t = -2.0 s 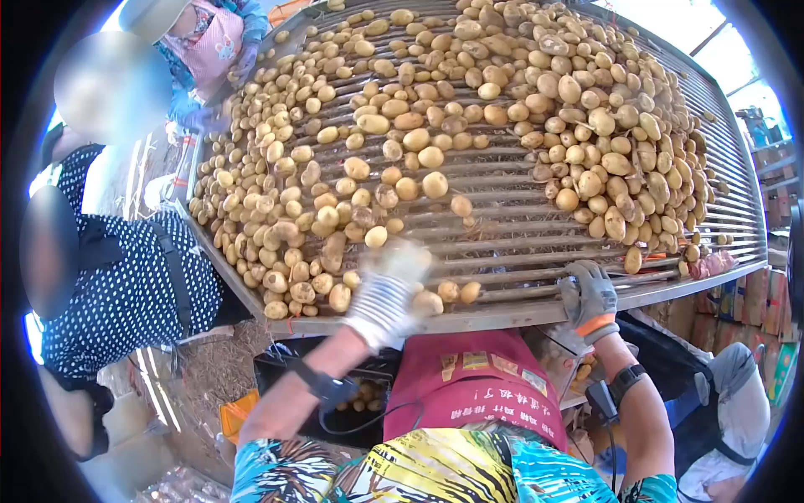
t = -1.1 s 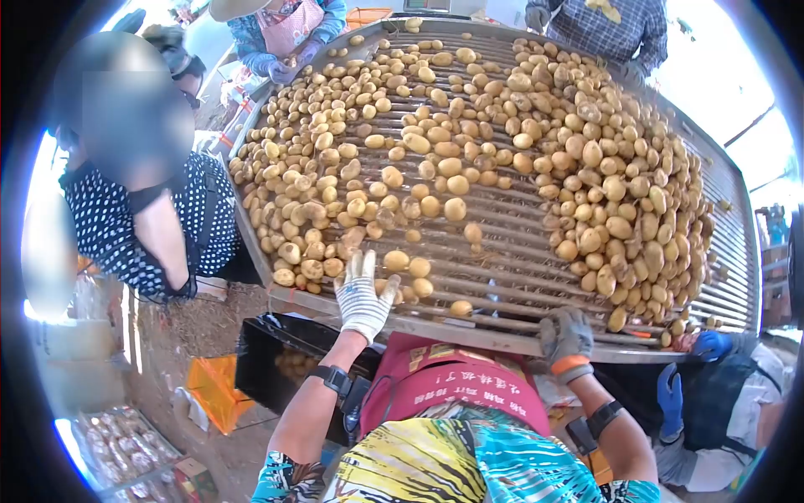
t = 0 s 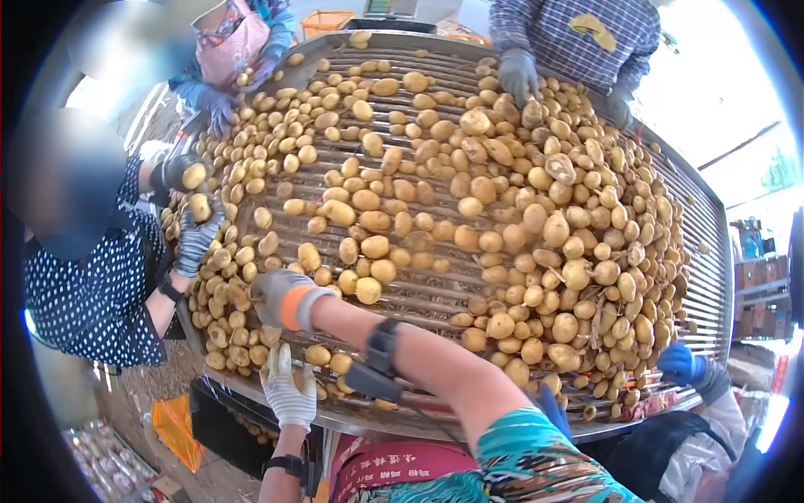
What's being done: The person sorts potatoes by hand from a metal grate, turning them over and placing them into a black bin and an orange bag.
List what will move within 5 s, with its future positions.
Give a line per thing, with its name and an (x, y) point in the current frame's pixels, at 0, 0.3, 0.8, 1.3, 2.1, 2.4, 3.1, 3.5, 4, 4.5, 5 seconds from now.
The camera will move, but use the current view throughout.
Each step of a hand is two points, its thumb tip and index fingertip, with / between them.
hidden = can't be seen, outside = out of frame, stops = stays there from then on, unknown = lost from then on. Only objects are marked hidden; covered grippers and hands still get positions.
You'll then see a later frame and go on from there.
right hand: (267, 303)/(263, 295) (415, 277)/(416, 268) (374, 222)/(372, 190) (501, 187)/(496, 171) (330, 247)/(317, 232) (449, 220)/(442, 195) (410, 345)/(392, 318) (435, 352)/(423, 335) (460, 241)/(449, 230) (469, 246)/(470, 224) (430, 416)/(434, 390)

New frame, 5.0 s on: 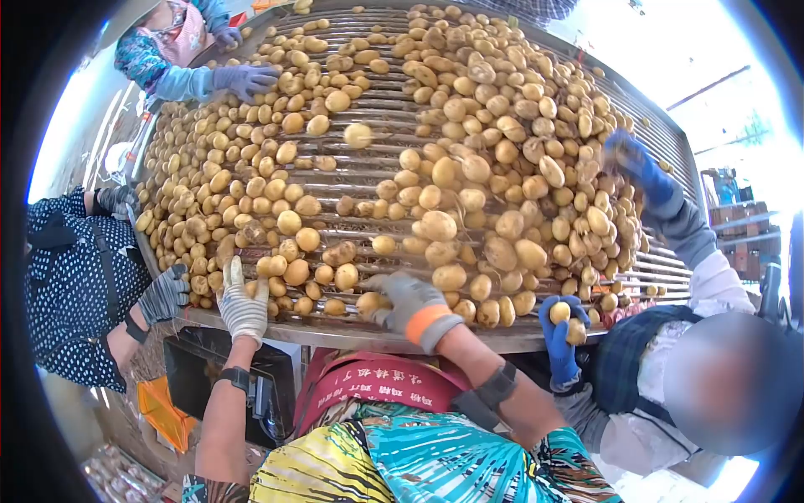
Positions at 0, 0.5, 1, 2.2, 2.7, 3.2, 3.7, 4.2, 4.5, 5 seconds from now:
small yellow potato: (369, 304) (393, 312) (422, 321) (468, 443) (484, 432) (490, 417) (277, 387) hidden hidden hidden
large oval potato: (437, 225) (440, 224) (399, 293) hidden hidden hidden hidden hidden hidden hidden
oval yellow potato: hidden (379, 301) (379, 301) (379, 301) (379, 301) (379, 301) (379, 301) (372, 301) (367, 302) (365, 374)
round yellow potato: hidden hidden hidden hidden hidden hidden (341, 340) (347, 311) (359, 323) (390, 350)
left hand: (261, 280)/(234, 258) (259, 279)/(233, 257) (259, 277)/(234, 257) (260, 259)/(235, 242) (261, 266)/(236, 248) (257, 271)/(238, 253) (265, 359)/(284, 325) (215, 383)/(224, 371) (270, 333)/(305, 325) (373, 309)/(404, 325)
right hand: (376, 309)/(378, 282) (430, 240)/(441, 206) (424, 275)/(392, 295) (498, 446)/(485, 427) (500, 433)/(489, 418) (507, 411)/(494, 402) (338, 407)/(329, 355) (347, 326)/(358, 289) (355, 324)/(363, 295) (403, 340)/(396, 300)

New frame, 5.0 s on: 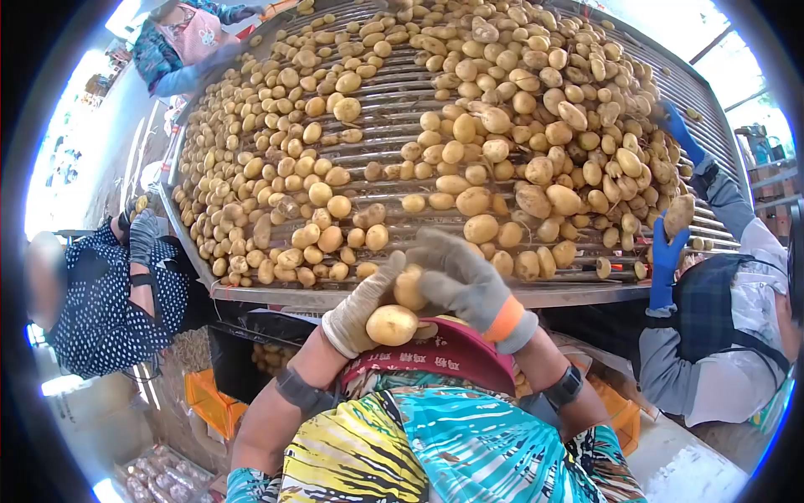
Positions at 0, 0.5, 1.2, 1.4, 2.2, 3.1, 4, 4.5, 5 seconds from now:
oval yellow potato: (392, 324) (369, 339) (367, 323) (375, 312) (367, 280) (393, 277) (432, 272) (418, 264) (425, 280)
round yellow potato: (411, 288) (373, 289) (363, 295) (365, 291) (343, 278) (360, 299) (418, 308) (405, 308) (408, 316)
left hand: (395, 251)/(431, 270) (347, 268)/(403, 280) (361, 267)/(387, 276) (361, 265)/(384, 275) (342, 252)/(369, 254) (338, 269)/(358, 246) (364, 265)/(387, 244) (388, 231)/(426, 247) (398, 241)/(442, 264)
right hand: (424, 277)/(418, 241) (362, 303)/(369, 257) (387, 336)/(393, 318) (397, 325)/(398, 317) (364, 298)/(367, 263) (399, 285)/(388, 257) (429, 287)/(422, 270) (415, 283)/(426, 233) (430, 307)/(436, 245)

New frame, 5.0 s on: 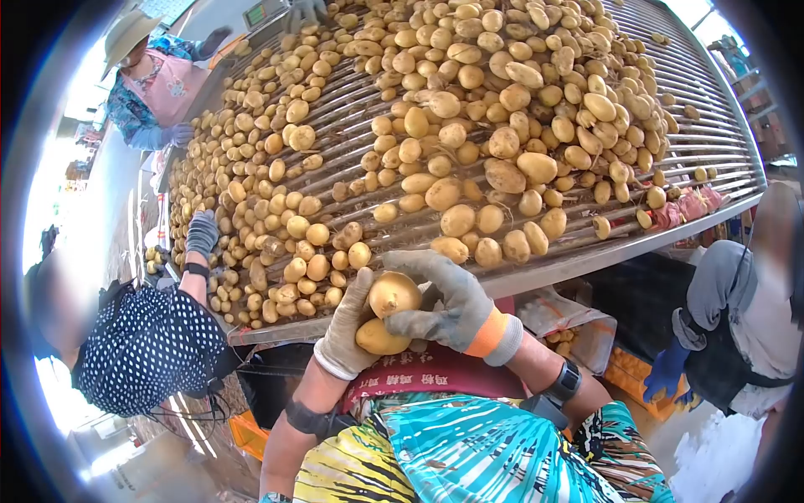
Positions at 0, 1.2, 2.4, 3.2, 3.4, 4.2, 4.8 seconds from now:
oval yellow potato: (394, 296) (460, 348) (276, 415) (243, 447) hidden hidden hidden
round yellow potato: (381, 337) (403, 348) (295, 431) (243, 474) hidden hidden hidden
tan potato: hidden hidden hidden hidden hidden (347, 340) (274, 335)
left hand: (355, 266)/(413, 273) (400, 316)/(448, 308) (260, 415)/(272, 391) (234, 476)/(237, 468) (251, 449)/(253, 441) (325, 379)/(320, 302) (246, 322)/(260, 296)
right hand: (397, 325)/(392, 260) (442, 357)/(468, 316) (279, 418)/(257, 386) (362, 324)/(366, 303) (385, 322)/(391, 307) (368, 313)/(339, 305) (351, 271)/(343, 259)

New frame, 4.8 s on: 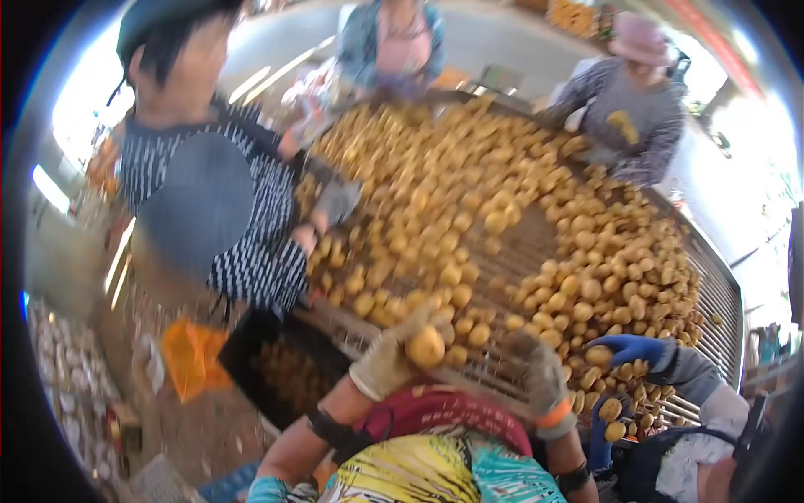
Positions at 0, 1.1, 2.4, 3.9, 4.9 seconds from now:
tan potato: (425, 346) (344, 374) outside hidden hidden
left hand: (415, 317)/(435, 310) (327, 358)/(350, 335) (453, 376)/(480, 356) (456, 348)/(453, 315) (439, 338)/(428, 306)
right hand: (535, 356)/(516, 341) (504, 403)/(493, 394) outside (577, 391)/(585, 354) (398, 249)/(381, 229)

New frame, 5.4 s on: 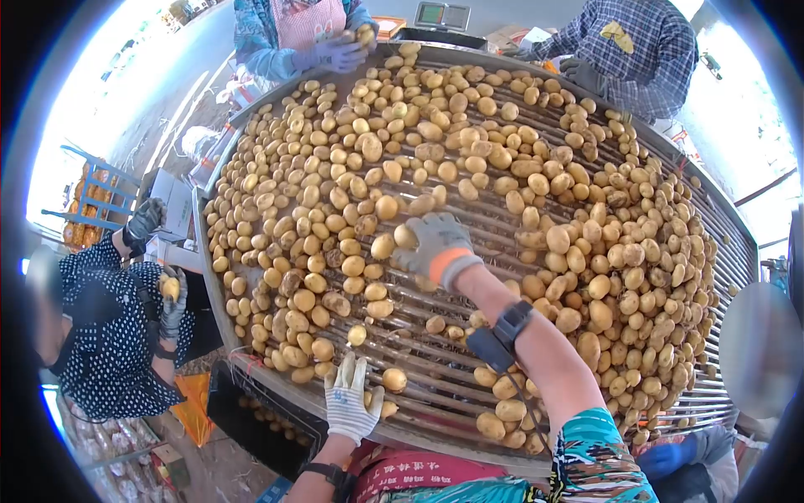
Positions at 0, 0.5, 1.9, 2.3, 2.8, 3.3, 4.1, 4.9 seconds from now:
smooth yellow potato: hidden hidden (450, 492) (453, 489) (452, 491) (491, 495) (382, 470) (186, 445)
golden potato: hidden hidden outside outside outside outside (377, 489) hidden
left hand: (379, 393)/(362, 361) (378, 388)/(362, 358) (422, 455)/(427, 412) (456, 490)/(474, 457) (436, 453)/(440, 421) (410, 417)/(436, 395) (372, 447)/(418, 459) (173, 451)/(181, 439)
right hand: (404, 252)/(412, 215) (433, 373)/(441, 346) outside/(461, 472) (436, 501)/(449, 472) (439, 502)/(454, 474) (528, 495)/(501, 476) outside/(420, 471) (452, 439)/(453, 426)

